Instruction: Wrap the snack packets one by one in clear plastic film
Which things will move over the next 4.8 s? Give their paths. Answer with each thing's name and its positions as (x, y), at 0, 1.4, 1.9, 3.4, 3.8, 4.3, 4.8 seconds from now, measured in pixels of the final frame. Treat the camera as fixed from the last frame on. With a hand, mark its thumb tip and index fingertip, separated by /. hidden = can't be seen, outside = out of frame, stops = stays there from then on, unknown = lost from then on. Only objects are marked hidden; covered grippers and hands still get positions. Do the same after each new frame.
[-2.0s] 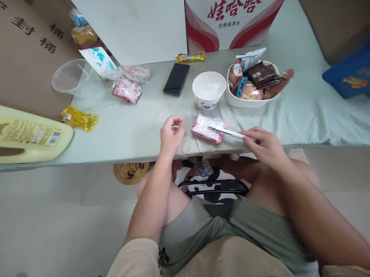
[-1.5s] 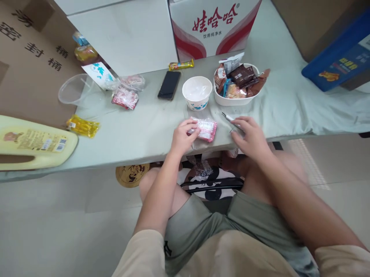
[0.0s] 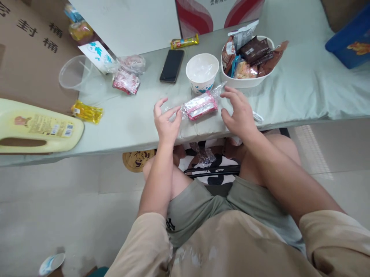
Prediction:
pink snack packets: (201, 106) (194, 107) (196, 110) (247, 54) (245, 59) (250, 51) (250, 51)
clear plastic film: (198, 106) (192, 109) (191, 126) (198, 119) (197, 120) (193, 122) (191, 121)
left hand: (183, 110)/(179, 109) (179, 117)/(178, 119) (167, 117)/(163, 114) (167, 95)/(164, 100) (171, 92)/(166, 99) (170, 92)/(167, 102) (164, 99)/(158, 100)
right hand: (222, 108)/(215, 93) (223, 115)/(212, 108) (217, 122)/(212, 121) (233, 49)/(249, 27) (230, 52)/(245, 43) (214, 130)/(203, 116) (213, 133)/(210, 122)

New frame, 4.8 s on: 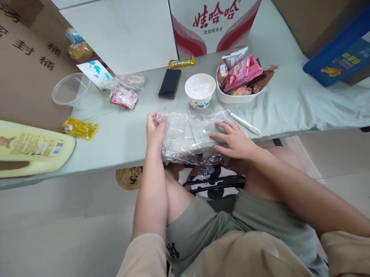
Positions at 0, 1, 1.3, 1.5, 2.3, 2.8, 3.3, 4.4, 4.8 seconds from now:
clear plastic film: (192, 136) (193, 137) (190, 135) (192, 136) (194, 134) (201, 130) (191, 130) (198, 137) (197, 136)
left hand: (165, 115)/(159, 116) (164, 115)/(158, 116) (161, 115)/(154, 115) (164, 115)/(156, 115) (154, 113)/(149, 112) (193, 152)/(206, 144) (177, 141)/(185, 136) (165, 128)/(165, 133) (163, 126)/(162, 133)
right hand: (214, 147)/(210, 136) (220, 137)/(209, 118) (218, 136)/(207, 123) (219, 135)/(208, 124) (226, 123)/(231, 114) (232, 117)/(236, 105) (211, 152)/(199, 144) (228, 122)/(228, 126) (228, 120)/(228, 126)

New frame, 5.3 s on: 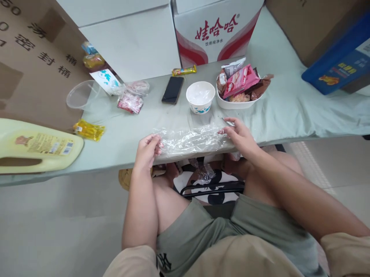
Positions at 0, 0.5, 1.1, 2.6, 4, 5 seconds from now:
clear plastic film: (191, 142) (189, 140) (183, 143) (189, 153) (194, 149) (195, 145)
left hand: (160, 134)/(160, 140) (158, 135)/(159, 140) (151, 141)/(151, 146) (185, 142)/(181, 132) (187, 139)/(185, 137) (180, 133)/(184, 141)
right hand: (222, 127)/(222, 122) (217, 128)/(221, 117) (214, 138)/(207, 123) (199, 166)/(192, 149) (201, 141)/(200, 124) (212, 128)/(207, 137)

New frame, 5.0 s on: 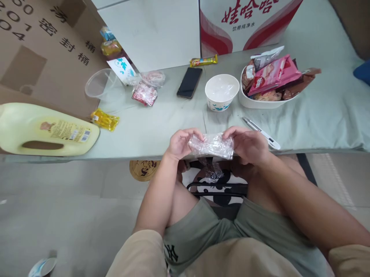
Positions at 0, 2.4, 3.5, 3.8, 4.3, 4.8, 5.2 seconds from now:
white utility knife: (261, 133) (261, 133) (261, 133) (252, 126) (234, 132) (217, 131) (240, 122)
clear plastic film: (211, 146) (219, 92) stops
pink and clear biscuit packets: (153, 78) (153, 78) (213, 127) (202, 120) (207, 124) (200, 119) (202, 120)
clear plastic film: (154, 78) (154, 78) (214, 125) (202, 119) (208, 125) (201, 119) (202, 121)
left hand: (196, 132)/(198, 140) (195, 121)/(193, 128) (214, 128)/(208, 115) (203, 118)/(186, 108) (209, 133)/(200, 118) (201, 125)/(188, 114) (200, 121)/(189, 116)
right hand: (234, 131)/(225, 139) (174, 79)/(177, 78) unknown

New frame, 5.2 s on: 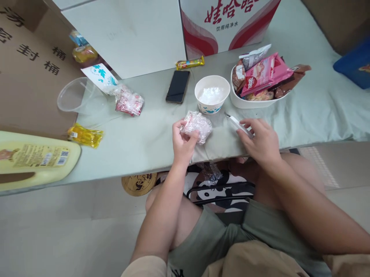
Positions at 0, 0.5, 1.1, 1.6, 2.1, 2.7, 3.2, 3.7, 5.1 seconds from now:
white utility knife: (239, 126) (256, 128) stops
pink and clear biscuit packets: (197, 127) (205, 135) (204, 135) (206, 133) (206, 134) (205, 135) (217, 137) (238, 131) (210, 144)
clear plastic film: (197, 126) (201, 133) (200, 135) (203, 132) (200, 136) (202, 150) (210, 150) (208, 153) (212, 149)
left hand: (196, 129)/(183, 124) (189, 129)/(185, 131) (174, 130)/(168, 129) (184, 133)/(183, 132) (175, 141)/(177, 145) (187, 139)/(181, 140) (207, 145)/(192, 134) (182, 137)/(172, 130) (185, 125)/(180, 122)
right hand: (239, 130)/(238, 125) (219, 148)/(218, 129) (242, 132)/(238, 131) (231, 136)/(229, 124) (232, 150)/(229, 152) (222, 144)/(217, 133) (219, 143)/(217, 130) (234, 133)/(228, 134) (242, 119)/(242, 110)

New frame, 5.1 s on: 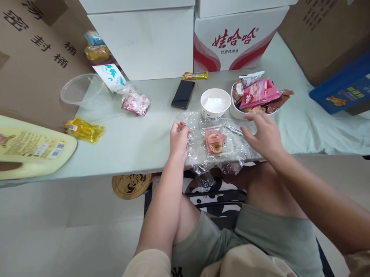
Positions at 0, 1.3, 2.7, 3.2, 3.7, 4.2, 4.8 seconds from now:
clear plastic film: (212, 152) (201, 151) (201, 151) (201, 151) (201, 151) (201, 151) (205, 150)
white tub of snacks: (257, 102) (292, 72) hidden hidden hidden hidden hidden
clear plastic bowl: (83, 92) (83, 92) (83, 92) (83, 92) (62, 81) (218, 22) (263, 91)
left hand: (189, 128)/(185, 125) (277, 101)/(274, 99) (166, 130)/(166, 138) (156, 129)/(151, 141) (156, 131)/(149, 140) (165, 128)/(161, 138) (187, 135)/(185, 137)
right hand: (240, 127)/(240, 119) (276, 97)/(274, 93) (174, 91)/(173, 93) (121, 102)/(119, 105) (77, 92)/(75, 97) (232, 55)/(229, 57) (245, 130)/(241, 128)

